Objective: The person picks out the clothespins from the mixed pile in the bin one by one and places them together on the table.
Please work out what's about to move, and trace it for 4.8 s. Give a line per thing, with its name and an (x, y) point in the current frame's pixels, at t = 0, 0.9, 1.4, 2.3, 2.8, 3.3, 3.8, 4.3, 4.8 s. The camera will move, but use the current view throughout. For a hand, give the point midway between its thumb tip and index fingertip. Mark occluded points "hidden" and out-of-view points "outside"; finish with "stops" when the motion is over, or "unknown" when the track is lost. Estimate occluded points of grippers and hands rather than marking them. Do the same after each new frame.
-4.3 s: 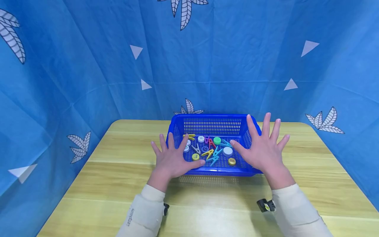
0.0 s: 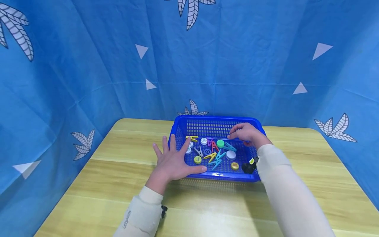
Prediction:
light blue clothespin: (229, 147) (229, 147) (229, 147) (229, 146) (227, 145) (228, 144) (230, 143) (230, 142) (233, 138)
right hand: (230, 135) (231, 145) (233, 147) (233, 147) (231, 146) (231, 145) (232, 144) (233, 143) (234, 139)

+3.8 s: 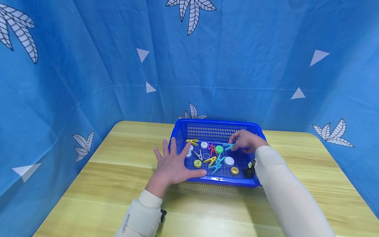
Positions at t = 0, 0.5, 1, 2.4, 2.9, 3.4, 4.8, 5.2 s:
light blue clothespin: (229, 147) (230, 146) (232, 141) (262, 136) (271, 139) (275, 143) (274, 156) (275, 156)
right hand: (231, 147) (232, 146) (234, 142) (263, 138) (271, 140) (276, 145) (275, 156) (279, 154)

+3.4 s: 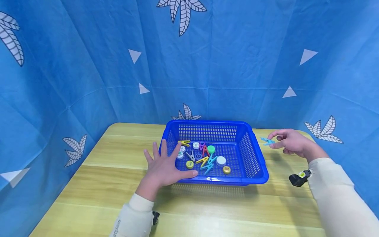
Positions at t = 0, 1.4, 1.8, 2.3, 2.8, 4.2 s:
light blue clothespin: (268, 142) (268, 154) (268, 154) (268, 154) (266, 151) (265, 152)
right hand: (269, 144) (268, 154) (272, 152) (268, 155) (266, 153) (270, 139)

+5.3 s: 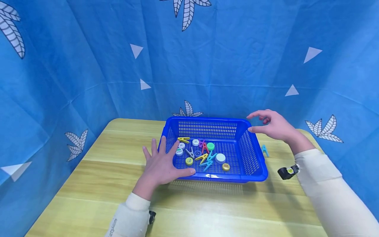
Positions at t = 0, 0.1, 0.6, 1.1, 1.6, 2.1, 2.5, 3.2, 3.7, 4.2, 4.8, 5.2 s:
right hand: (248, 123) (245, 122) (232, 120) (224, 121) (215, 127) (212, 131) (210, 135) (207, 145) (207, 148) stops

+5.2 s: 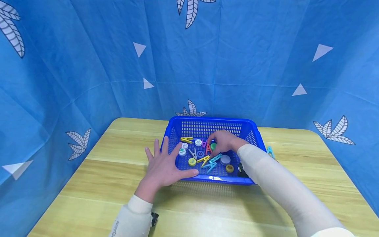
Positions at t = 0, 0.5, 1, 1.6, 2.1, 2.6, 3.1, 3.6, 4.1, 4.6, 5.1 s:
red clothespin: (208, 148) (207, 148) (207, 148) (209, 144) (214, 140) (220, 136) (226, 131) (239, 127) (250, 130) (264, 134) (271, 141)
right hand: (210, 150) (209, 151) (210, 150) (211, 146) (216, 142) (222, 137) (227, 133) (239, 130) (250, 133) (265, 136) (271, 143)

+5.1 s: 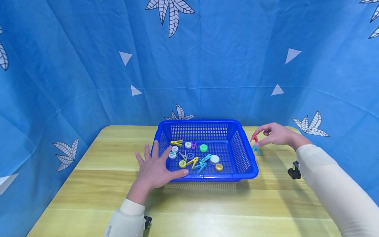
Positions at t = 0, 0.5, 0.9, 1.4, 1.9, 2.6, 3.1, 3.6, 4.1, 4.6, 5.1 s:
red clothespin: (254, 138) (260, 143) (262, 146) (264, 149) stops
right hand: (255, 140) (262, 145) (263, 148) (265, 151) (266, 151) (269, 148) (268, 142) (262, 129) (252, 121) (237, 115) (225, 115)

